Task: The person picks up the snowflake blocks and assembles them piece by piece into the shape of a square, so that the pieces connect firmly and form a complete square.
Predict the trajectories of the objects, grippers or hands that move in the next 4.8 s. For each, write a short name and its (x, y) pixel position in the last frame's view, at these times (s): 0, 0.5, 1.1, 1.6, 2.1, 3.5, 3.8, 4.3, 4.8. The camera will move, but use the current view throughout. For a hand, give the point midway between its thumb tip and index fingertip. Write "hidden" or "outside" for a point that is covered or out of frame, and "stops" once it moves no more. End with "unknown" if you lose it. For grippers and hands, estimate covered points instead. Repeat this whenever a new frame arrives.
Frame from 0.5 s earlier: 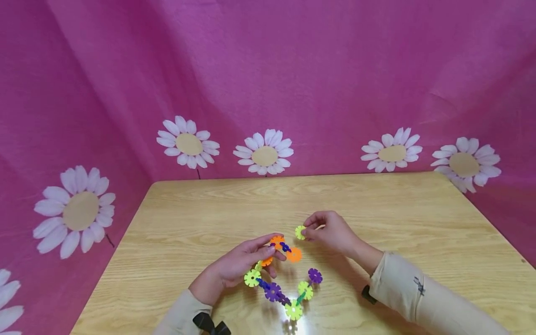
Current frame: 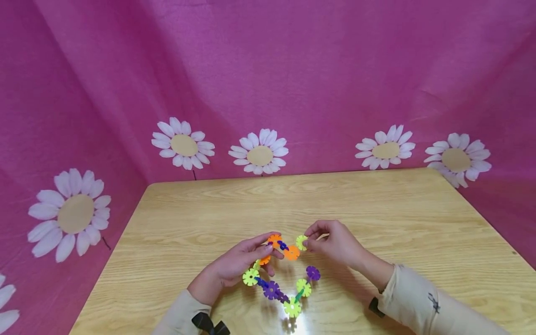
yellow-green snowflake block: (301, 243) (306, 257) (304, 256) (303, 256) (303, 255) (306, 245) stops
multicolored snowflake block assembly: (281, 274) (282, 271) (282, 271) (285, 272) (285, 273) (285, 264) (284, 264) (284, 266) (288, 266)
right hand: (307, 238) (312, 253) (309, 255) (307, 258) (308, 259) (309, 244) (307, 243) stops

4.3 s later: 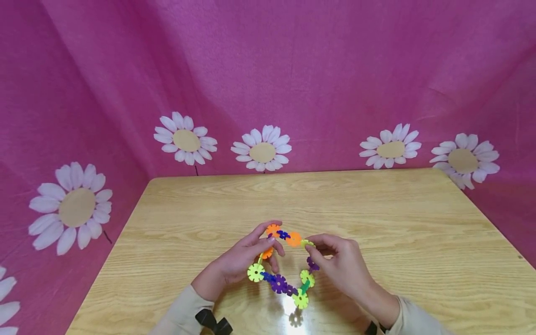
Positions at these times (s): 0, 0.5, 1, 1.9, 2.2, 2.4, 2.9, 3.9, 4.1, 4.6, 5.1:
yellow-green snowflake block: (307, 243) (305, 244) (302, 243) (298, 246) (297, 246) (297, 247) (298, 241) (298, 235) (298, 236) (301, 239) (300, 242)
left hand: (281, 227) (285, 236) (288, 239) (286, 241) (286, 242) (287, 242) (284, 237) (284, 231) (285, 231) (288, 233) (289, 237)
right hand: (307, 243) (304, 244) (302, 244) (299, 246) (299, 246) (298, 246) (313, 231) (317, 234) (316, 233) (316, 236) (315, 238)

